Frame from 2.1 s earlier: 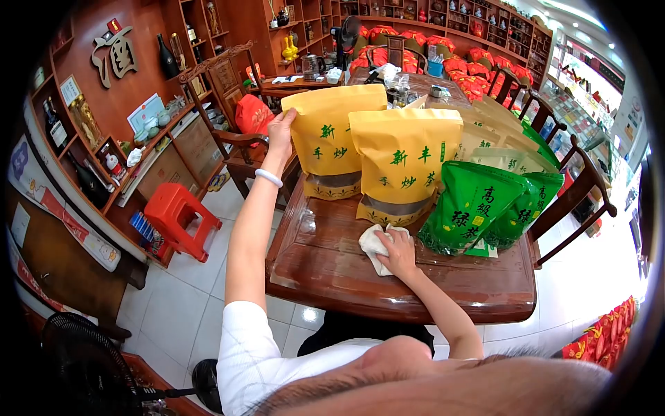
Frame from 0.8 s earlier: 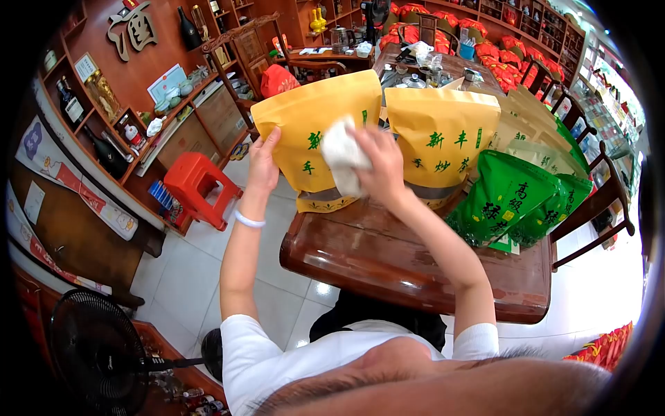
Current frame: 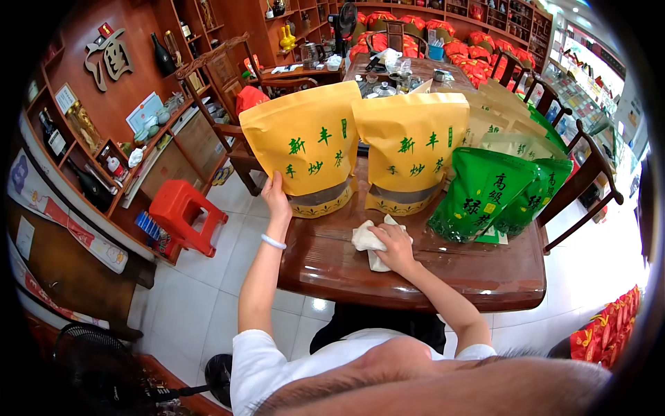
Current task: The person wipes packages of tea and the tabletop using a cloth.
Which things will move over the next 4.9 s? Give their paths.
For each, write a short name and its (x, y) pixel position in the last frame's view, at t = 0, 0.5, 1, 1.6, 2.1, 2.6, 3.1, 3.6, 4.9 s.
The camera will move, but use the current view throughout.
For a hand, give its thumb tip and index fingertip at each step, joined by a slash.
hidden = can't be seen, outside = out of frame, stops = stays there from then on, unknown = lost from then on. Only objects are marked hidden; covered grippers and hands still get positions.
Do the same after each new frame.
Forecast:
white cloth: (374, 242) (384, 241) (386, 240) (400, 189) (371, 214) (456, 248) (484, 175) (433, 223) (508, 189)
yellow tea pouch: (309, 150) (331, 126) (338, 82) stops
yellow tea pouch: (409, 152) (409, 152) (413, 150) (357, 152) (334, 146) (355, 144) stops
glossy green tea pouch: (481, 196) (481, 196) (481, 196) (481, 196) (481, 196) (481, 196) (471, 204) (429, 165) (403, 158)
left hand: (276, 173)/(280, 167) (313, 149)/(317, 145) (374, 179)/(376, 177) (314, 192)/(318, 191) (296, 188)/(301, 187) (415, 205)/(413, 188) (442, 186)/(447, 182) (396, 177)/(403, 174) (377, 214)/(367, 224)
right hand: (377, 248)/(371, 229) (388, 248)/(386, 228) (388, 248)/(389, 226) (406, 195)/(420, 173) (372, 218)/(378, 198) (458, 255)/(476, 237) (485, 179)/(495, 154) (433, 231)/(452, 208) (506, 195)/(534, 170)

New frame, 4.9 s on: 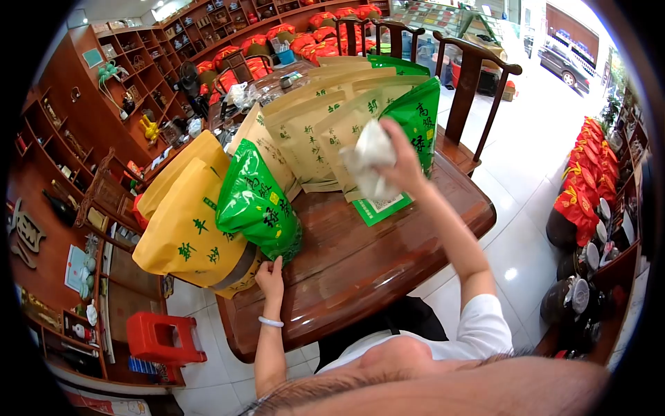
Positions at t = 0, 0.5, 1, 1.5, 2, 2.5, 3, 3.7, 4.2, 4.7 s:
white cloth: (370, 160) (397, 134) (319, 199) (289, 193) (366, 250) (353, 229) (369, 220) (373, 230) (384, 199) (365, 257)
glossy green tea pouch: (418, 123) (416, 154) (368, 198) (332, 219) (315, 199) (306, 193) (306, 195) (332, 207) (334, 202) (333, 198)
left hand: (278, 258)/(277, 270) (310, 259)/(310, 268) (338, 218)/(336, 210) (300, 227)/(309, 230) (290, 224)/(299, 217) (287, 222)/(292, 213) (275, 225)/(270, 216) (349, 158)/(340, 156) (308, 175)/(302, 172) (305, 169)/(301, 168)
right hand: (373, 165)/(384, 122) (401, 138)/(399, 118) (329, 200)/(322, 176) (298, 188)/(282, 161) (372, 246)/(365, 231) (366, 223)/(364, 199) (358, 201)/(353, 188) (371, 215)/(373, 201) (392, 181)/(405, 160) (370, 254)/(357, 248)

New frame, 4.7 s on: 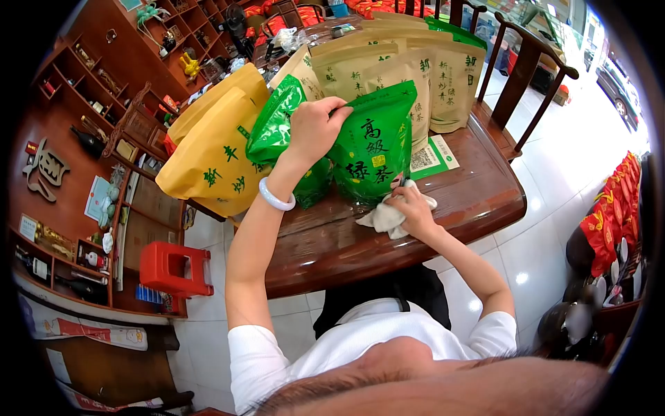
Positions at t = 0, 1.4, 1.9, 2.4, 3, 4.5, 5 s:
white cloth: (391, 213) (396, 204) (397, 204) (499, 176) (484, 174) (361, 188) (394, 132)
glossy green tea pouch: (371, 146) (266, 190) (265, 198) (252, 199) stops
kraft paper tea pouch: (403, 81) (403, 81) (403, 81) (404, 100) (393, 128) (380, 134) (369, 139)
left hand: (348, 108)/(343, 107) (215, 164)/(213, 165) (223, 192)/(220, 179) (376, 130)/(356, 117) (357, 137)/(363, 136) (355, 177)/(360, 173) (355, 176)/(361, 177)
right hand: (397, 212)/(385, 202) (391, 211)/(391, 195) (392, 226)/(394, 194) (492, 183)/(512, 161) (485, 190)/(485, 172) (377, 206)/(359, 203) (406, 152)/(388, 142)

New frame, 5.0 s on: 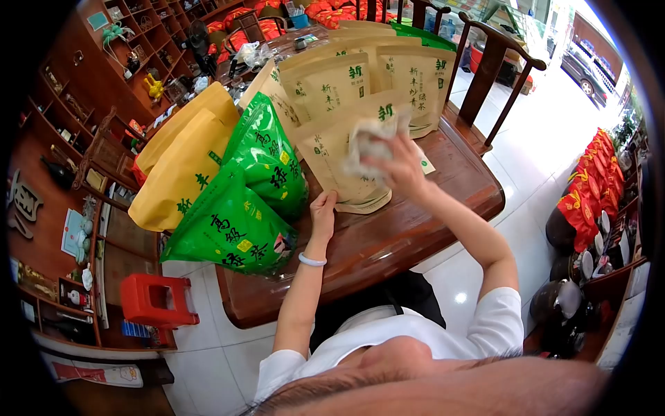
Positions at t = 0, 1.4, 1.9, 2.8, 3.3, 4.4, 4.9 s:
white cloth: (373, 146) (404, 117) (386, 199) (412, 157) (402, 175) (412, 74) (426, 129)
kraft paper tea pouch: (346, 154) (351, 149) (352, 150) (363, 159) (363, 156) (322, 148) (334, 139)
kraft paper tea pouch: (418, 85) (418, 85) (418, 85) (418, 85) (418, 85) (415, 98) (428, 155)
left hand: (334, 192)/(339, 192) (332, 190)/(338, 187) (329, 190)/(335, 191) (344, 202)/(344, 198) (346, 193)/(343, 195) (318, 205)/(317, 217) (382, 185)/(370, 167)
right hand: (386, 165)/(368, 156) (414, 131)/(416, 112) (399, 206)/(387, 200) (408, 163)/(415, 140) (390, 173)/(401, 156) (416, 70)/(419, 59) (434, 127)/(436, 108)

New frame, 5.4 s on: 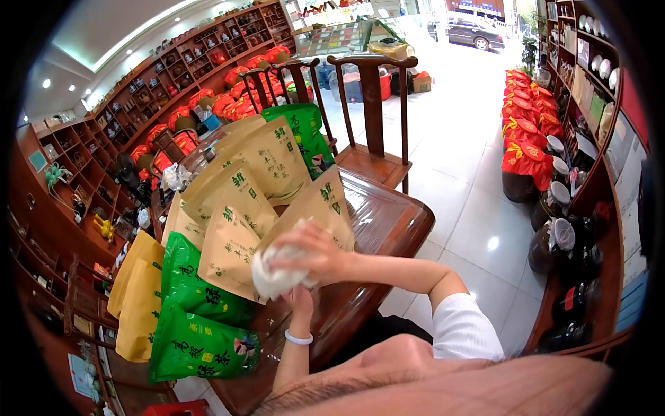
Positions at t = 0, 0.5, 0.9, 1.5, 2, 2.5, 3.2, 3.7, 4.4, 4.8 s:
white cloth: (279, 268) (363, 191) (327, 285) (354, 176) (331, 251) (352, 199) (296, 221) (288, 248) (275, 202) (345, 187)
kraft paper tea pouch: (317, 216) (303, 232) (296, 228) (286, 231) (278, 228) (252, 261) (249, 265) (234, 269) (238, 270) (235, 264)
kraft paper tea pouch: (235, 196) (235, 196) (235, 196) (235, 196) (235, 196) (235, 196) (235, 196) (235, 196) (238, 197) (315, 172)
left hand: (293, 271)/(289, 261) (288, 265)/(297, 271) (289, 264)/(295, 263) (276, 262)/(279, 255) (275, 265)/(283, 266) (248, 300)/(248, 292) (271, 304)/(267, 301) (266, 303)/(259, 301) (263, 307)/(263, 312) (303, 299)/(302, 311)
right hand: (291, 268)/(277, 261) (364, 190)/(364, 187) (343, 284)/(327, 285) (350, 180)/(354, 167) (338, 257)/(332, 242) (358, 203)/(354, 189) (293, 223)/(283, 208) (280, 254)/(273, 245) (268, 201)/(265, 194) (343, 179)/(343, 172)

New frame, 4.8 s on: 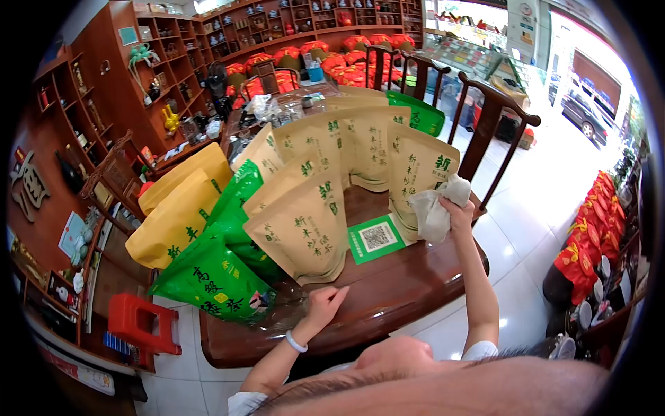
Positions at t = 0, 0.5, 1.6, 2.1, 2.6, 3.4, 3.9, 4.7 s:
white cloth: (437, 208) (443, 248) (419, 229) (383, 247) (448, 212) (436, 231) (386, 198) (372, 191)
kraft paper tea pouch: (419, 179) (405, 229) (386, 219) (393, 211) (385, 223) (410, 201) (360, 170) (325, 160)
left hand: (344, 289)/(336, 299) (371, 232)/(374, 223) (362, 238)/(369, 237) (361, 239)/(368, 239) (349, 236)/(354, 240) (366, 259)/(359, 243) (372, 280)/(371, 271) (374, 283)/(372, 276)
right hand: (440, 199)/(443, 193) (444, 240)/(448, 227) (416, 236)/(422, 224) (383, 260)/(381, 254) (437, 215)/(443, 205) (440, 211)/(441, 205) (388, 181)/(389, 177) (371, 178)/(376, 173)

